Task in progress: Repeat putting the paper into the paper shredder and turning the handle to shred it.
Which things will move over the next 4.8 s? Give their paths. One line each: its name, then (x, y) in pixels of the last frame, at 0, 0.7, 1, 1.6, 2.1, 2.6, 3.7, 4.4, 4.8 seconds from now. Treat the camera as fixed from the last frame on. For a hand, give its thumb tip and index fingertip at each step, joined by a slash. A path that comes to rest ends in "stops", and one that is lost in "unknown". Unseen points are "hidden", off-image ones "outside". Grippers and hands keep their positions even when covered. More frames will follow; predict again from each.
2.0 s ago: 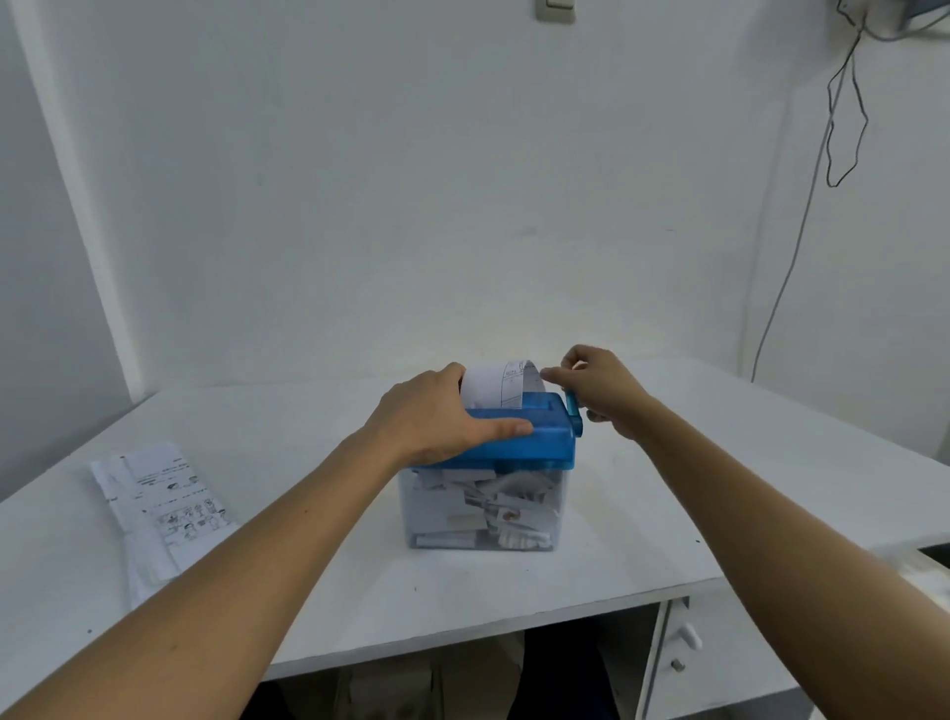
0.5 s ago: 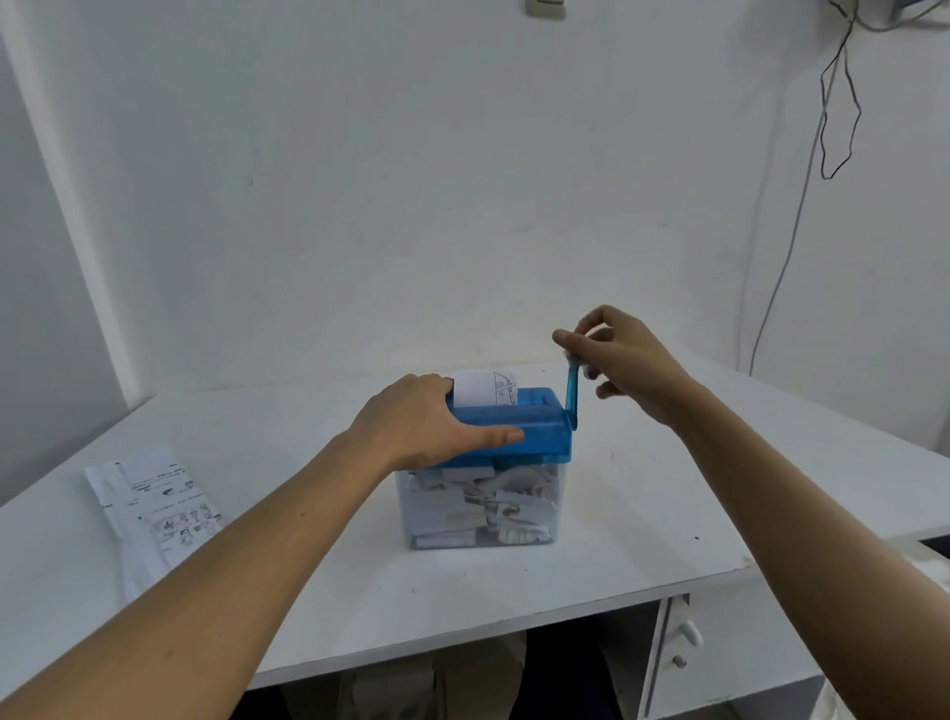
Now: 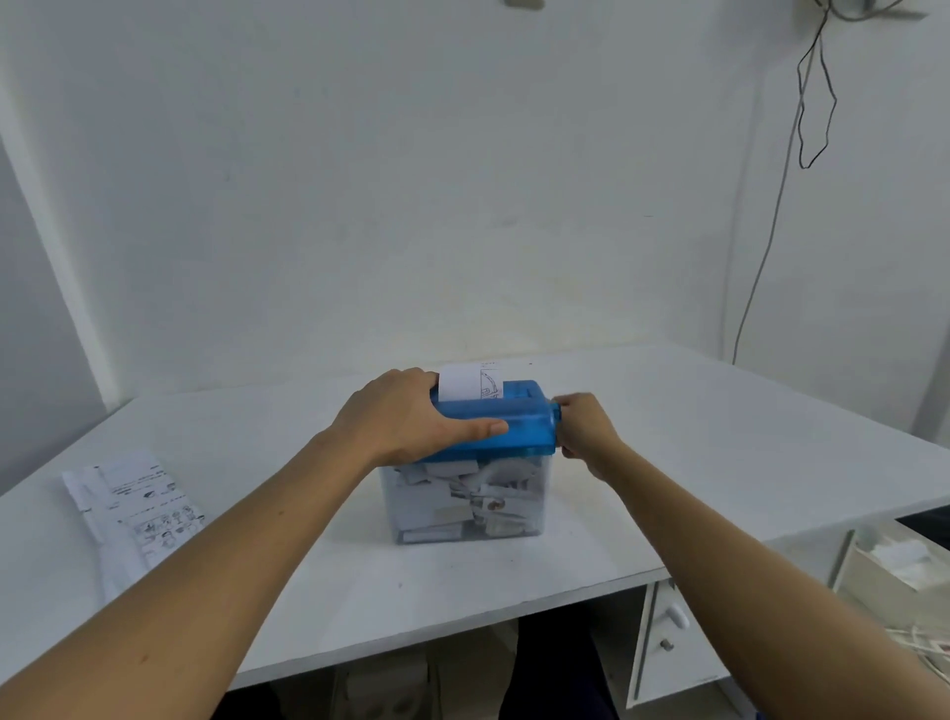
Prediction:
blue shredder crank handle: (558, 414) (563, 399) (557, 389) (564, 436) (563, 433) (558, 385) (564, 422) (559, 400) (562, 451)
left hand: (506, 422)/(454, 408) (505, 423)/(471, 391) (504, 427)/(470, 375) (506, 419)/(474, 375) (506, 425)/(474, 377) (504, 425)/(471, 375) (506, 425)/(482, 385) (505, 431)/(471, 381) (510, 427)/(470, 387)
right hand: (544, 411)/(542, 431) (560, 364)/(589, 400) (541, 333)/(554, 362) (559, 429)/(554, 464) (584, 426)/(584, 471) (564, 316)/(553, 327) (552, 426)/(587, 448) (550, 341)/(550, 375) (562, 427)/(557, 487)

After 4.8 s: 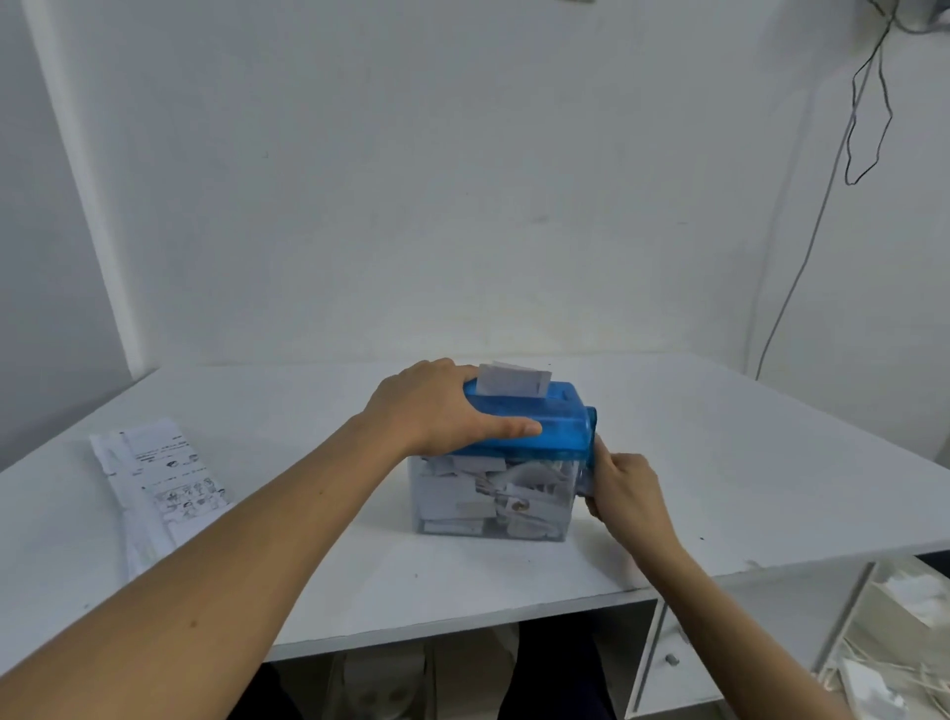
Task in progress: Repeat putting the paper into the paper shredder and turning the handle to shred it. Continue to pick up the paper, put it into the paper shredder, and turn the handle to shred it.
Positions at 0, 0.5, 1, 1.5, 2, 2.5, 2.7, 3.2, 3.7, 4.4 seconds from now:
blue shredder crank handle: (589, 453) (597, 401) (594, 422) (605, 415) (593, 414) (596, 433) stops
left hand: (540, 424)/(498, 381) (534, 425)/(490, 370) (539, 426)/(492, 373) (541, 424)/(491, 374) (540, 426)/(492, 376) (540, 423)/(495, 375) (511, 399)/(488, 365) (369, 374)/(391, 354) (163, 449)/(184, 434) (151, 509)/(156, 486)
right hand: (589, 429)/(579, 489) (586, 335)/(605, 390) (574, 422)/(569, 450) (603, 434)/(615, 462) (565, 384)/(561, 395) (578, 410)/(574, 417) (555, 354)/(549, 361) (393, 331)/(393, 341) (240, 458)/(246, 459) (192, 512)/(234, 476)

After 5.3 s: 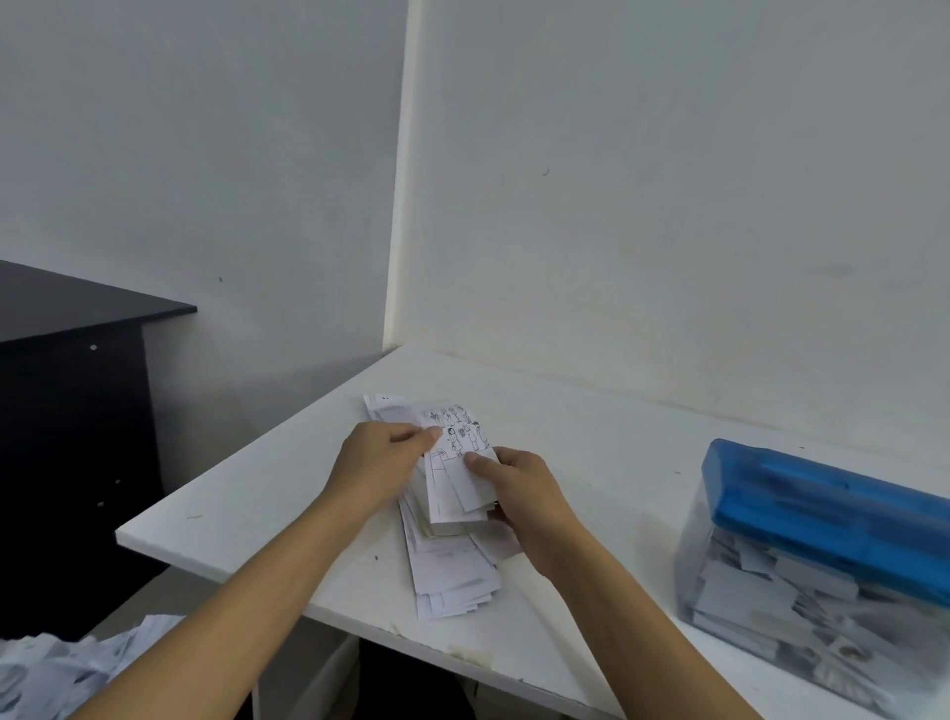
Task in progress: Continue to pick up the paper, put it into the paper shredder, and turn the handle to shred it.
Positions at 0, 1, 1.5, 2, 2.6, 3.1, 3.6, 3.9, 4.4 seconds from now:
paper strips with cartoon drawings: (457, 453) (890, 349) outside outside outside outside outside outside outside
left hand: (435, 422)/(438, 435) (810, 396)/(832, 350) (886, 475)/(922, 439) (897, 492)/(895, 481) (873, 486)/(880, 473) (894, 492)/(885, 468) (899, 501)/(884, 483) outside/(858, 478) outside/(871, 508)
right hand: (468, 457)/(458, 467) (882, 368)/(859, 332) outside/(922, 420) (938, 487)/(918, 443) outside (924, 614)/(926, 566) outside outside outside

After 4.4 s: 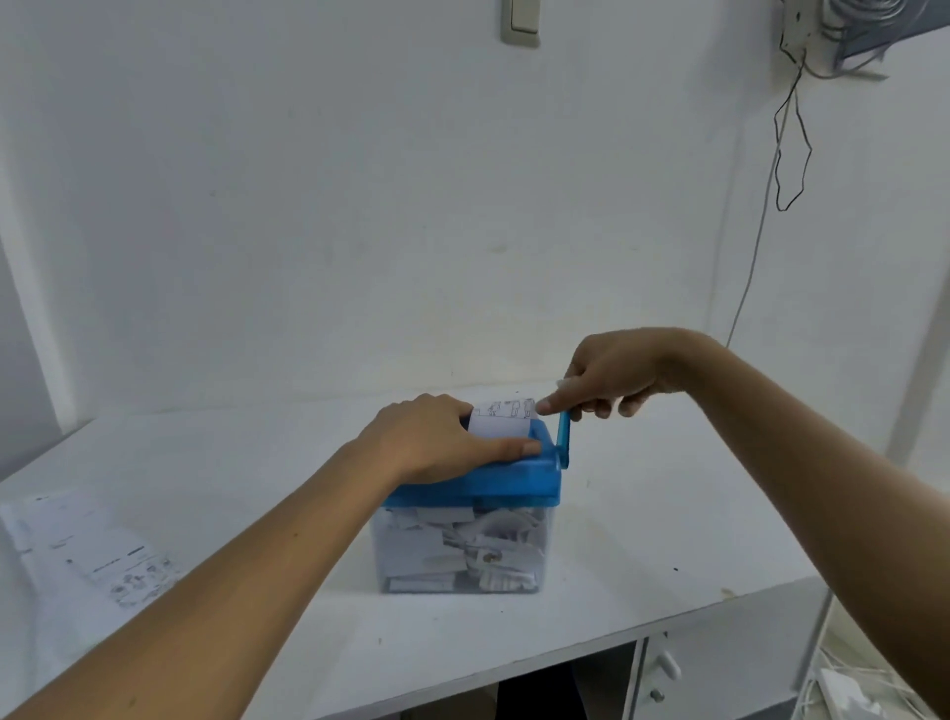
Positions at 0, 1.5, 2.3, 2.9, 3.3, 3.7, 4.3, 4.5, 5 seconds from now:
blue shredder crank handle: (564, 430) (572, 432) (564, 475) (576, 443) (564, 441) (568, 482) (572, 444) (567, 428) (569, 474)
paper strips with cartoon drawings: (503, 419) (511, 364) stops
left hand: (540, 439)/(493, 434) (543, 482)/(500, 440) (545, 489)/(503, 441) (544, 495)/(524, 425) (545, 490)/(521, 420) (548, 488)/(516, 428) (546, 494)/(517, 420) (541, 493)/(513, 418) (546, 487)/(511, 435)
right hand: (536, 409)/(574, 422) (553, 373)/(580, 434) (566, 500)/(560, 511) (573, 396)/(602, 456) (551, 386)/(558, 416) (561, 472)/(557, 524) (567, 385)/(583, 435) (559, 359)/(559, 402) (561, 467)/(557, 498)

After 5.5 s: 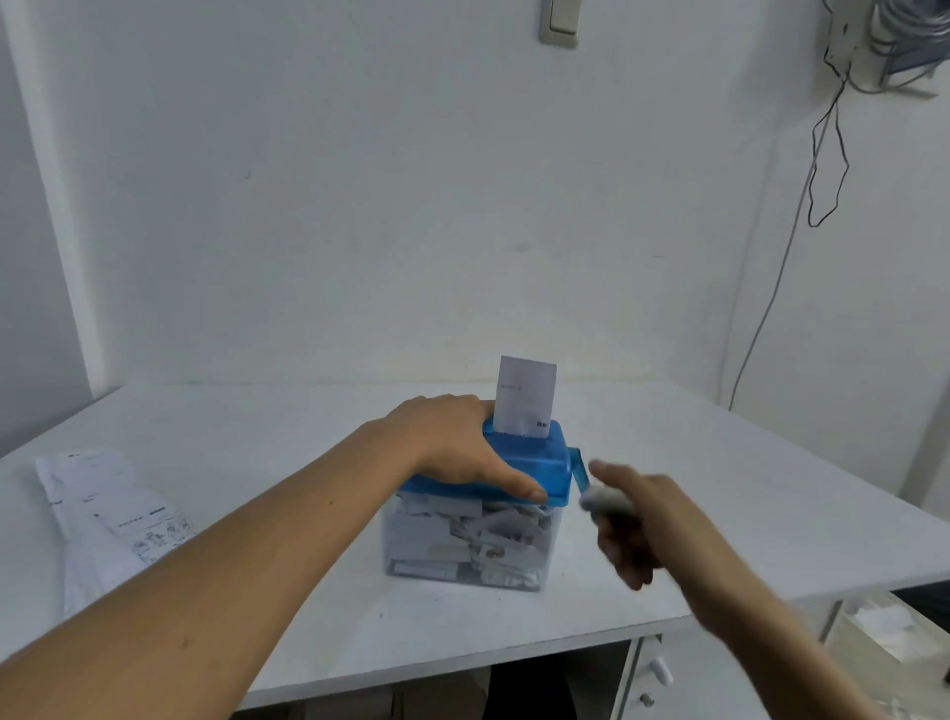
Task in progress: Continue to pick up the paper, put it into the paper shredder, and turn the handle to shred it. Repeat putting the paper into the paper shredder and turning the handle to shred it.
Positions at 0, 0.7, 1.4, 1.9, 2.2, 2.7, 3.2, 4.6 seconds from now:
blue shredder crank handle: (582, 478) (574, 456) (586, 465) (573, 455) (572, 472) (581, 426) (572, 438) hidden
left hand: (547, 491)/(519, 430) (549, 493)/(520, 430) (554, 491)/(528, 443) (553, 488)/(525, 424) (551, 484)/(521, 425) (554, 484)/(522, 430) (558, 456)/(512, 406) (86, 543)/(85, 531)
right hand: (582, 472)/(599, 534) (549, 412)/(570, 442) (585, 446)/(619, 498) (558, 403)/(568, 437) (568, 462)/(566, 497) (581, 386)/(604, 423) (568, 398)/(563, 415) (80, 585)/(177, 545)

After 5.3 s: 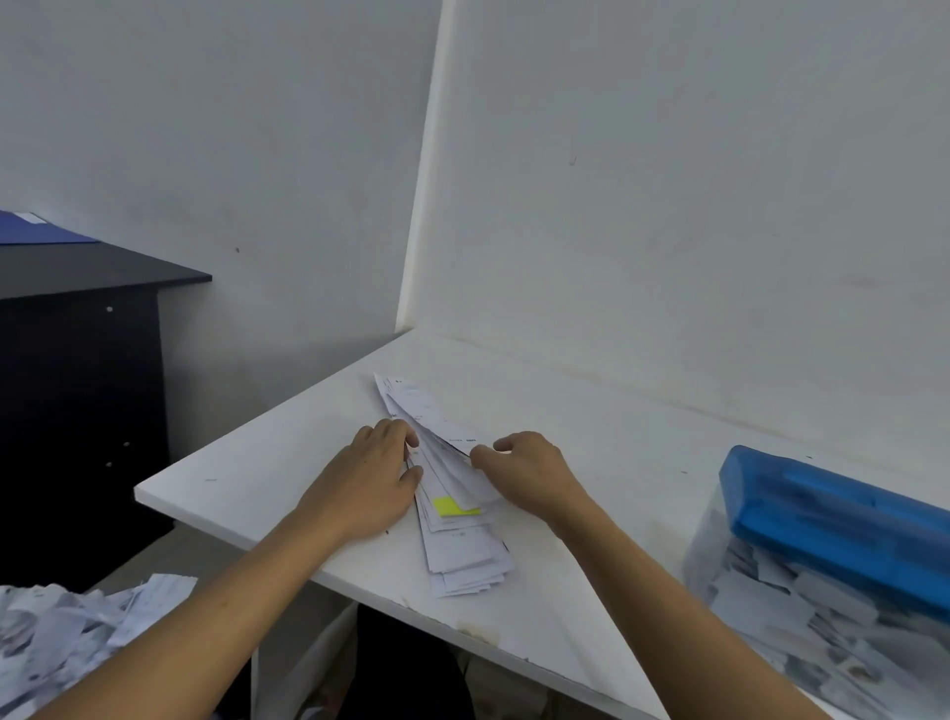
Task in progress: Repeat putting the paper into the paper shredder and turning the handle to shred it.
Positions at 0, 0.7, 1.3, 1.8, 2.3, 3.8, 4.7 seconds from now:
paper strips with text and drawings: (453, 450) (458, 463) (471, 466) (473, 461) (493, 436) (922, 473) (906, 490)
left hand: (416, 458)/(415, 442) (429, 467)/(438, 447) (430, 466)/(439, 461) (430, 467)/(439, 462) (442, 434)/(449, 454) (927, 512)/(945, 466) (929, 515)/(912, 490)
right hand: (479, 453)/(498, 478) (451, 505)/(481, 493) (479, 492)/(506, 467) (481, 481)/(502, 489) (500, 419)/(492, 441) outside/(941, 445) outside

